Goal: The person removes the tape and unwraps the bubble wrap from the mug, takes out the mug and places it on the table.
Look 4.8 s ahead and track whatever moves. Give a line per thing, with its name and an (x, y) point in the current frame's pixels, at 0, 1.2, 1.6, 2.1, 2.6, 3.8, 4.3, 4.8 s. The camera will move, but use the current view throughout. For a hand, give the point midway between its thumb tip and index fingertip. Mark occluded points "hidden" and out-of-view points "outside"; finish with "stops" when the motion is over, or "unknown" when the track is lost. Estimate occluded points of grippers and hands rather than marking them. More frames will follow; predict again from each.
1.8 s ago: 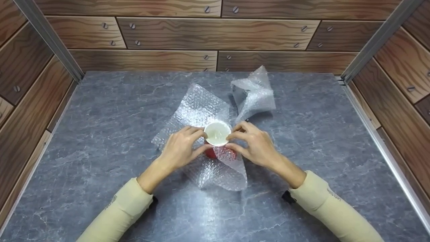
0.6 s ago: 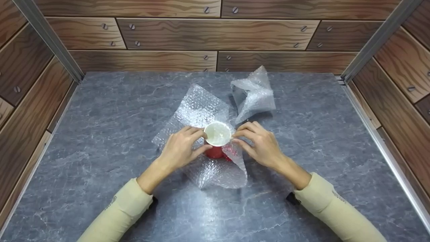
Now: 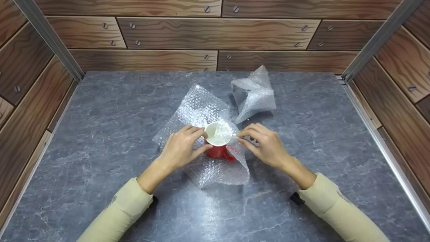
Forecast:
clear bubble wrap sheet: (207, 136) (209, 138) (212, 139) (214, 141) (216, 142) (218, 145) stops
right hand: (244, 142) (253, 136) (258, 140) (264, 144) (270, 147) (273, 149) (275, 150) (280, 143)

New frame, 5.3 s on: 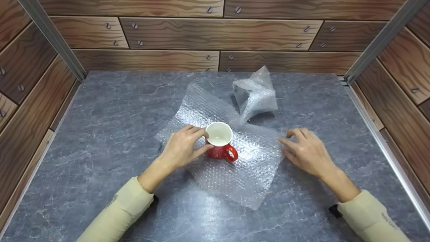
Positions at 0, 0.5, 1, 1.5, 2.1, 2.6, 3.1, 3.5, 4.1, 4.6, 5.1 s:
left hand: (216, 145) (217, 145) (217, 145) (217, 145) (217, 145) (217, 145) (217, 145) (217, 145) (217, 146) (214, 145) (212, 161)
right hand: (284, 147) (280, 153) (279, 156) (277, 153) (262, 148) (245, 150) (239, 152) (236, 152) (238, 152) (240, 152) (242, 152)

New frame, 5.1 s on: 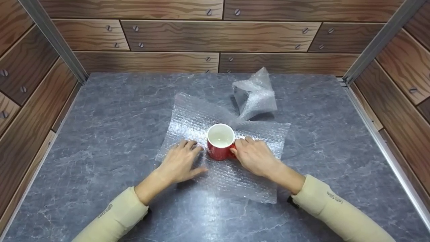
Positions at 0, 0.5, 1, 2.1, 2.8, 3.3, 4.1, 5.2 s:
red mug with white interior: (221, 143) (222, 143) (227, 145) (257, 142) (279, 135) (298, 133) (314, 135) (316, 137)
clear bubble wrap sheet: (224, 148) (224, 149) (223, 150) (210, 151) (198, 150) (189, 148) (180, 145) (171, 142)
left hand: (212, 161) (213, 167) (212, 168) (200, 171) (188, 172) (180, 170) (172, 168) (165, 168)
right hand: (242, 153) (244, 153) (250, 154) (279, 153) (302, 148) (320, 147) (335, 149) (335, 153)

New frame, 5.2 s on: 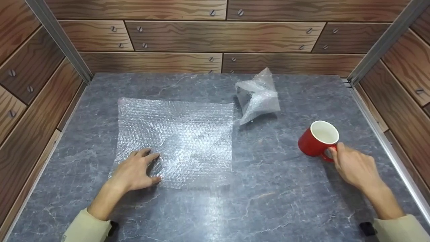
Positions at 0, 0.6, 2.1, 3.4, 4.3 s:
clear bubble wrap sheet: (174, 142) (170, 140) (165, 130) (150, 116) (141, 110)
left hand: (168, 168) (166, 166) (167, 159) (162, 146) (158, 140)
right hand: (338, 155) (340, 147) (275, 119) (263, 106) (261, 106)

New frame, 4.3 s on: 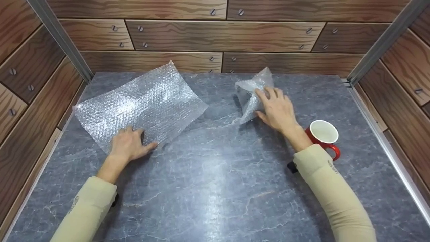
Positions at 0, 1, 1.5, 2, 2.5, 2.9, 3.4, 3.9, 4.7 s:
clear bubble wrap sheet: (142, 109) (143, 112) (143, 111) (139, 111) (130, 110) (122, 109) (113, 108) (111, 110) (109, 112)
bubble-wrapped bundle: (257, 97) (257, 97) (256, 94) (256, 94) (260, 99) (260, 99) (260, 100) (268, 112) (272, 125)
left hand: (158, 139) (142, 144) (146, 147) (148, 146) (147, 144) (145, 140) (145, 135) stops
right hand: (261, 105) (261, 105) (260, 102) (260, 102) (264, 107) (265, 108) (265, 109) (272, 121) (277, 134)

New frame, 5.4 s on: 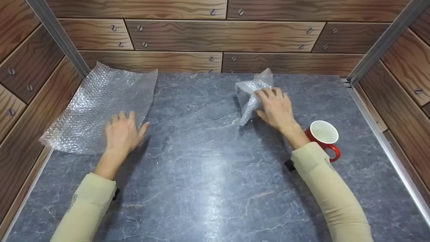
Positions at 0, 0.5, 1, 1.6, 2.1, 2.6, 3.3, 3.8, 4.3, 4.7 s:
bubble-wrapped bundle: (257, 97) (255, 100) (251, 105) (246, 111) (241, 115) (235, 119) (235, 120) (237, 120) (237, 121) (233, 124)
left hand: (149, 123) (169, 120) (188, 119) (211, 122) (225, 124) (232, 122) (239, 126) (241, 128) (237, 130) (235, 135)
right hand: (261, 105) (258, 108) (255, 112) (249, 118) (244, 124) (242, 127) (245, 127) (248, 123) (246, 126) (243, 130)

